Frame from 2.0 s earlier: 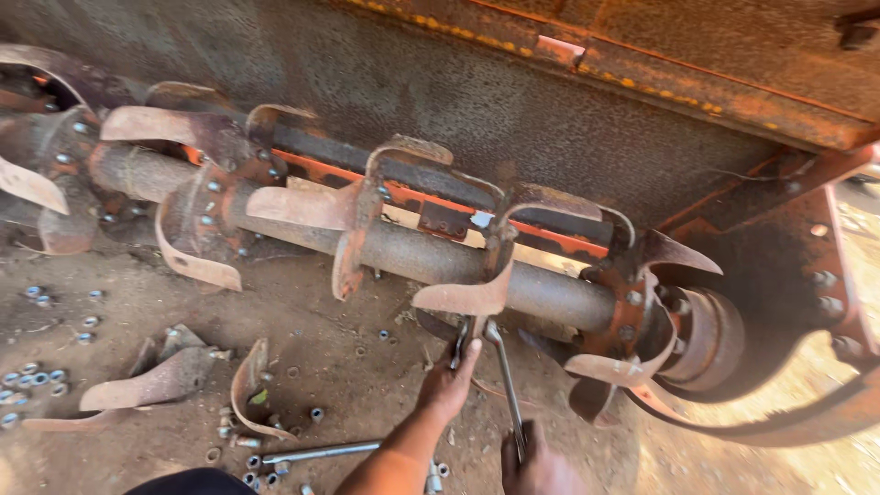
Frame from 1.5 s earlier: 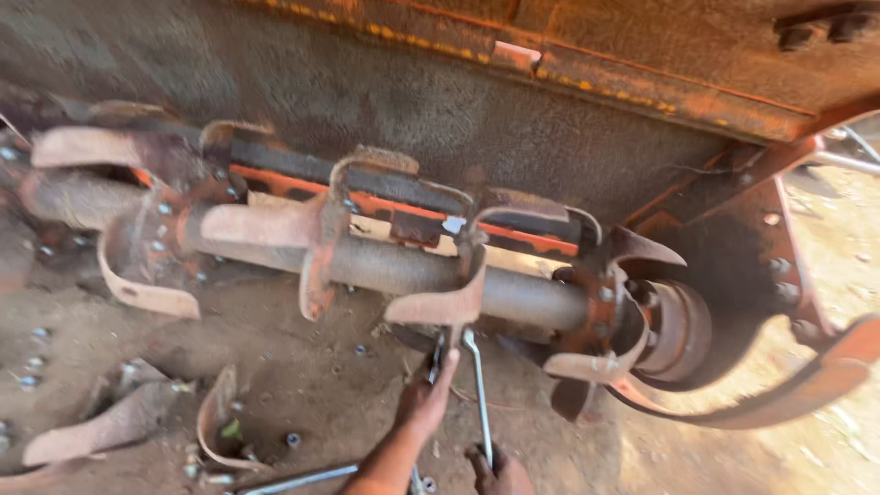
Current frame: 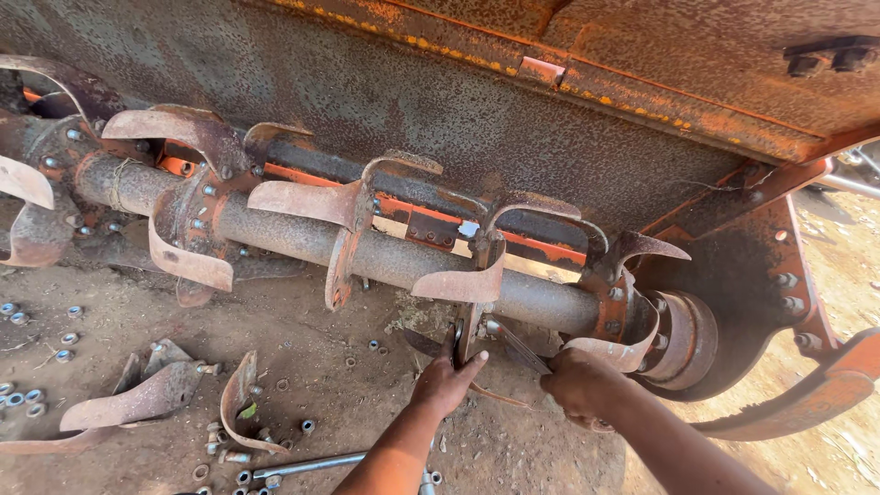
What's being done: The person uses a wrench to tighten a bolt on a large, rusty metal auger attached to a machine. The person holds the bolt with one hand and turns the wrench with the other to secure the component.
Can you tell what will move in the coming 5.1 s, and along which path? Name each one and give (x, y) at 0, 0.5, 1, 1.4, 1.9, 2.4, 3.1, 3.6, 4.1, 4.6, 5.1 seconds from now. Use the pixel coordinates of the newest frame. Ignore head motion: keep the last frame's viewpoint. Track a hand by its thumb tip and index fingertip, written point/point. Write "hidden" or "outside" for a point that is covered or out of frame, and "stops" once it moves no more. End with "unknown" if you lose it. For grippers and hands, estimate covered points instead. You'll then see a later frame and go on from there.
long silver offset ring wrench: (539, 364) (538, 338) (535, 357) (499, 384) (488, 405) (521, 404) (549, 337) (527, 342) (495, 392) (489, 400) (503, 399)
left hand: (486, 354)/(449, 321) (484, 355)/(451, 324) (486, 341)/(461, 362) (481, 336)/(461, 376) (483, 347)/(446, 335) (484, 346)/(448, 323) (462, 333)/(461, 342) (445, 350)/(449, 383) stops
right hand: (546, 382)/(555, 390) (532, 343)/(554, 349) (525, 354)/(535, 367) (500, 415)/(511, 408) (481, 444)/(486, 424) (519, 423)/(516, 415) (535, 346)/(553, 355) (512, 342)/(521, 352) (485, 414)/(498, 419) (485, 435)/(500, 412) (497, 419)/(494, 408)

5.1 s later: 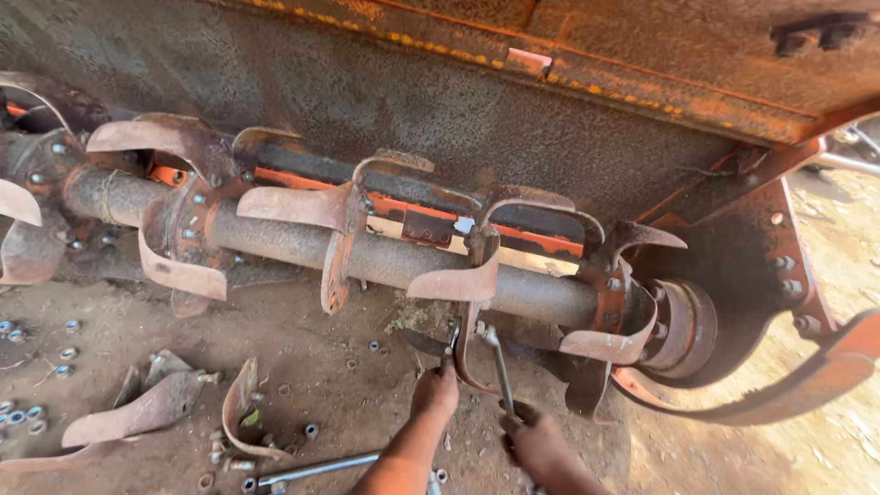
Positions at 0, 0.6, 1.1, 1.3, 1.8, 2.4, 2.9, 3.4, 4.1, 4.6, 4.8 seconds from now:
long silver offset ring wrench: (506, 397) (542, 332) (524, 367) (487, 397) (498, 405) (509, 399) (539, 371) (542, 327) (500, 383) (496, 407) (542, 418)
right hand: (500, 417)/(497, 406) (530, 343)/(533, 353) (510, 371)/(520, 386) (481, 422)/(490, 427) (491, 432)/(504, 405) (510, 424)/(505, 413) (530, 380)/(530, 380) (527, 337)/(534, 348) (495, 400)/(508, 422) (490, 421)/(497, 414) (530, 412)/(528, 410)

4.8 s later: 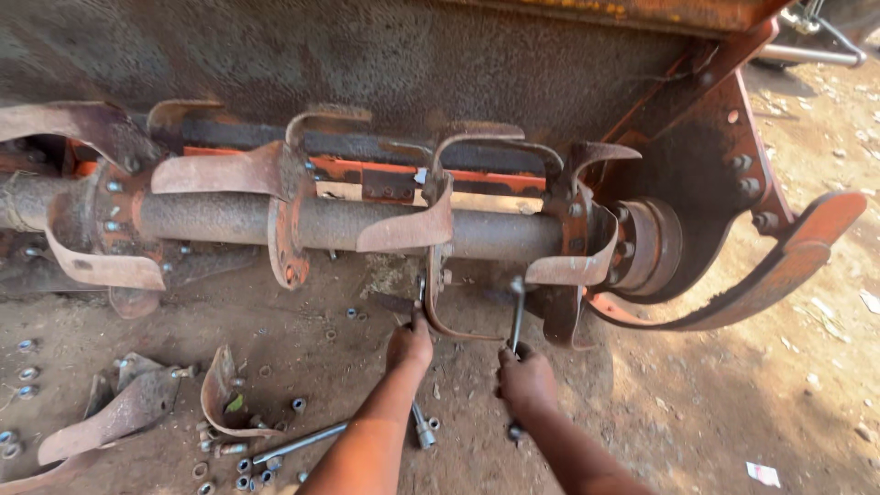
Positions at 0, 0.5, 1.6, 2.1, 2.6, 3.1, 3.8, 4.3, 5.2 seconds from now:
long silver offset ring wrench: (513, 349) (505, 293) (455, 342) (462, 342) (483, 332) (499, 257) (499, 250) (487, 264) (466, 339)
right hand: (500, 346)/(500, 344) (494, 296)/(492, 306) (450, 358)/(462, 354) (457, 357)/(465, 341) (474, 339)/(475, 342) (487, 261)/(489, 275) (488, 262)/(490, 278) (471, 274)/(476, 284) (458, 358)/(463, 337)

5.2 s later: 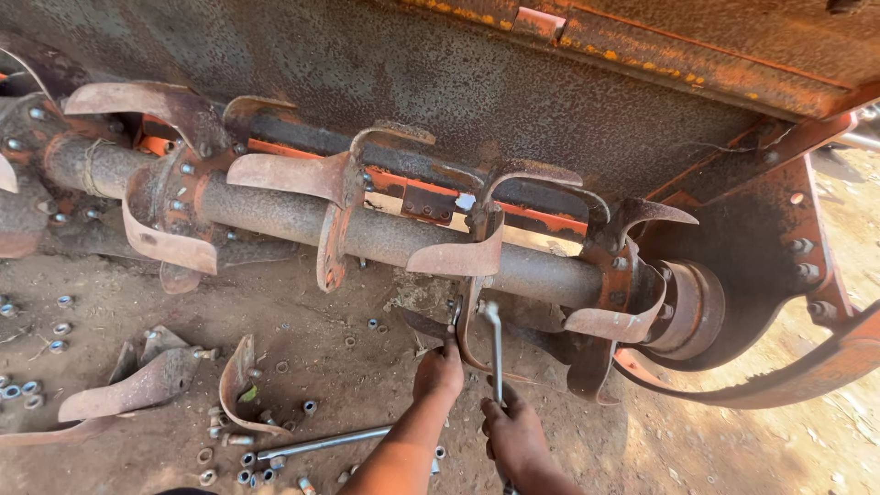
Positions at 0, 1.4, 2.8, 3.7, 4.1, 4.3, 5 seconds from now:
long silver offset ring wrench: (498, 385) (542, 315) (486, 395) (553, 343) (547, 338) (542, 325) (525, 332)
left hand: (451, 330)/(452, 359) (449, 332)/(449, 326) (443, 342)/(444, 378) (448, 338)/(454, 363) (449, 336)/(452, 360) (447, 333)/(453, 362) (444, 335)/(443, 362)
right hand: (488, 405)/(493, 382) (524, 327)/(551, 333) (477, 430)/(490, 407) (555, 351)/(559, 365) (541, 342)/(560, 351) (532, 330)/(550, 337) (517, 332)/(539, 348)

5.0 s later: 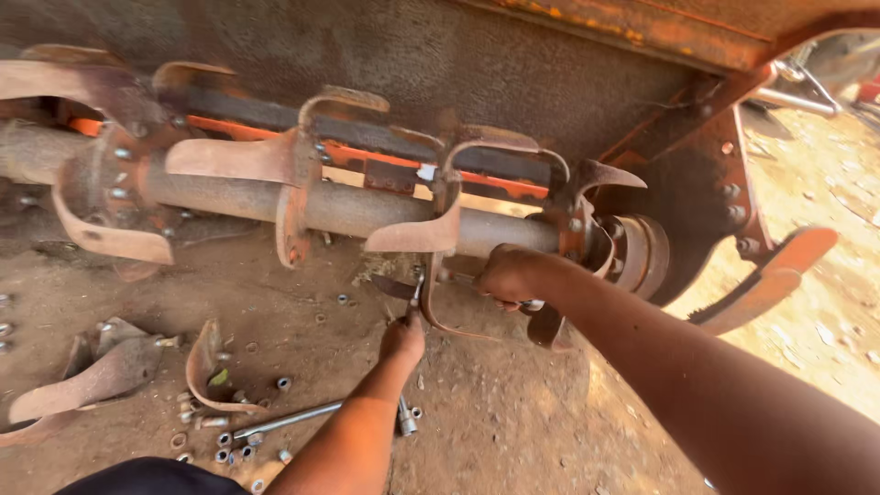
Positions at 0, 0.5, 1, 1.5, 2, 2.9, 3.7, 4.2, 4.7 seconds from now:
long silver offset ring wrench: (491, 287) (457, 336) (465, 341) (463, 342) (487, 335) (490, 279) (508, 282) (490, 321) (486, 340)
smaller steel spanner: (414, 301) (412, 294) (421, 295) (417, 296) (424, 299) (422, 298) (427, 291) (423, 297) (430, 291)
left hand: (418, 300)/(420, 327) (415, 294)/(417, 321) (420, 291)/(430, 328) (421, 293)/(428, 313) (422, 294)/(424, 310) (428, 295)/(431, 318) (426, 292)/(428, 309) (425, 300)/(430, 317) (424, 298)/(427, 317)
right hand: (483, 288)/(505, 301) (453, 361)/(470, 357) (460, 372)/(470, 344) (463, 372)/(471, 345) (486, 346)/(481, 345) (514, 287)/(518, 293) (501, 284)/(499, 296) (486, 338)/(502, 352) (472, 375)/(478, 361)

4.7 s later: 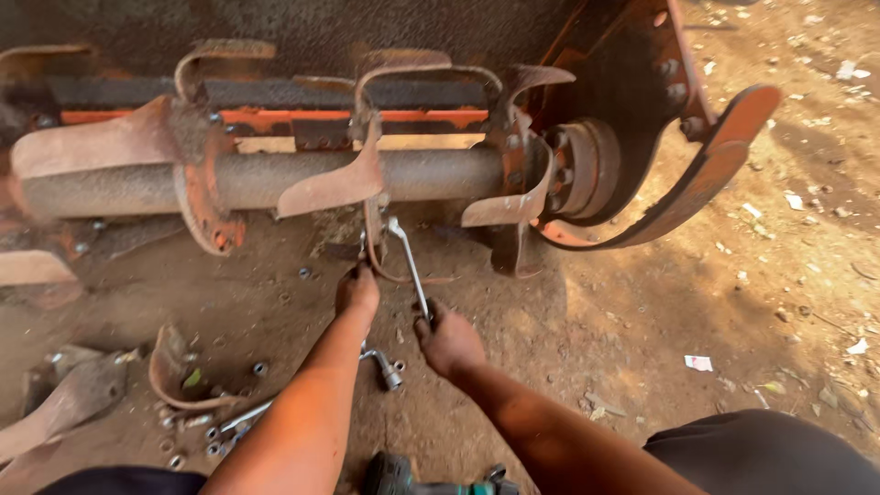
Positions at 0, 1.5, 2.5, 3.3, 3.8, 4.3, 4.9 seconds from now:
long silver offset ring wrench: (419, 293) (433, 263) (415, 248) (437, 301) (440, 259) (434, 230) (408, 306)
left hand: (356, 266)/(366, 284) (355, 269)/(356, 275) (349, 266)/(356, 264) (352, 266)/(358, 265) (357, 264)/(363, 265) (352, 263)/(359, 259) (356, 263)/(359, 258)
right hand: (410, 330)/(416, 315) (432, 272)/(436, 282) (398, 253)/(409, 264) (422, 317)/(430, 298) (431, 268)/(432, 276) (420, 237)/(426, 248) (399, 319)/(413, 321)

